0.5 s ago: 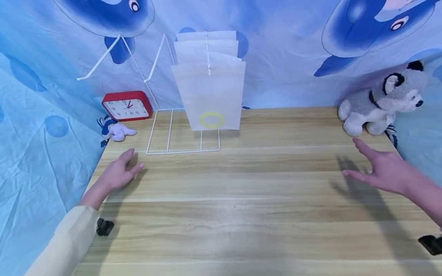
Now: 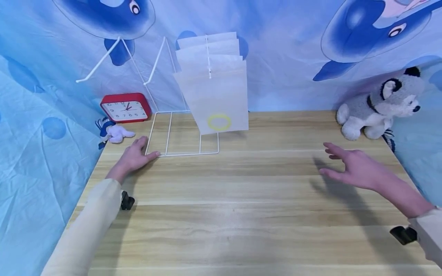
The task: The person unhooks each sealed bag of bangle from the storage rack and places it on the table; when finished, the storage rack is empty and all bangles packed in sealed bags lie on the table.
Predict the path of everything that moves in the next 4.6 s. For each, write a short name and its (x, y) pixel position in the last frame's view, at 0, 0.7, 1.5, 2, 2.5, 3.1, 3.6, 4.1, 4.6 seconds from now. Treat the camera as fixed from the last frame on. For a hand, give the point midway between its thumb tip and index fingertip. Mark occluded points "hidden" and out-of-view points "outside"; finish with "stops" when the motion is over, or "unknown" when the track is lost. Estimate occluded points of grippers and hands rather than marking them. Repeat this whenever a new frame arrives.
sealed bag with yellow bangle: (216, 98) (216, 98) (216, 98) (216, 98) (215, 100) (212, 101) (212, 103) (214, 107) (215, 112)
right hand: (322, 158) (290, 145) (263, 100) (245, 74) (233, 68) (218, 69) (218, 69) (221, 73) (223, 75)

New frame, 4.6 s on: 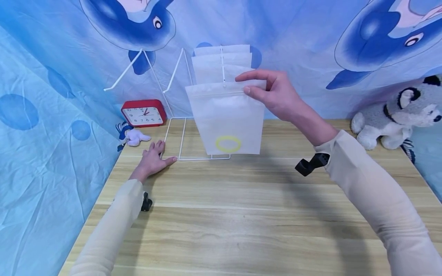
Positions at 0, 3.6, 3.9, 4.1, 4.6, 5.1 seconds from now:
sealed bag with yellow bangle: (229, 118) hidden (385, 190) (384, 190) (381, 189) (378, 188)

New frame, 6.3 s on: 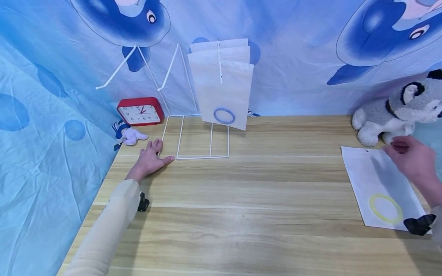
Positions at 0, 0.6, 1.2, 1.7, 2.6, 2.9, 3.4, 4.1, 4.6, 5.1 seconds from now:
sealed bag with blue bangle: (222, 95) (222, 95) (222, 95) (222, 95) (224, 95) (223, 95) (223, 99) (225, 105) (227, 114) (232, 120)
right hand: (392, 144) (343, 127) (281, 97) (251, 70) (233, 62) (230, 63) (232, 66) (234, 71) (237, 78) (247, 81)

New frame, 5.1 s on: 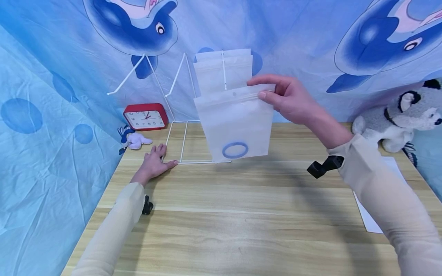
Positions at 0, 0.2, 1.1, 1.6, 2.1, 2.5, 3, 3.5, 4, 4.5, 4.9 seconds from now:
sealed bag with blue bangle: (235, 125) (249, 126) (315, 134) (329, 142) (320, 138) (316, 143) (316, 145) (315, 146) (314, 147) stops
right hand: (251, 88) (265, 89) (338, 106) (355, 109) (339, 103) (329, 109) (326, 113) (324, 114) (321, 116) (318, 118) (318, 119)

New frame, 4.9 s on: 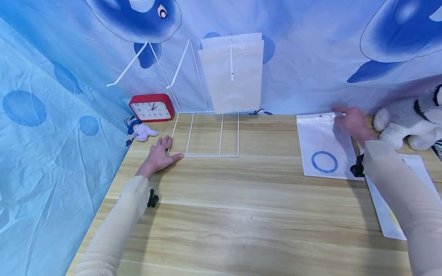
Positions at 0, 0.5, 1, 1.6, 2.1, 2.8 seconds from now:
right hand: (336, 112) (337, 119) (336, 119) (321, 110) (295, 95) unknown

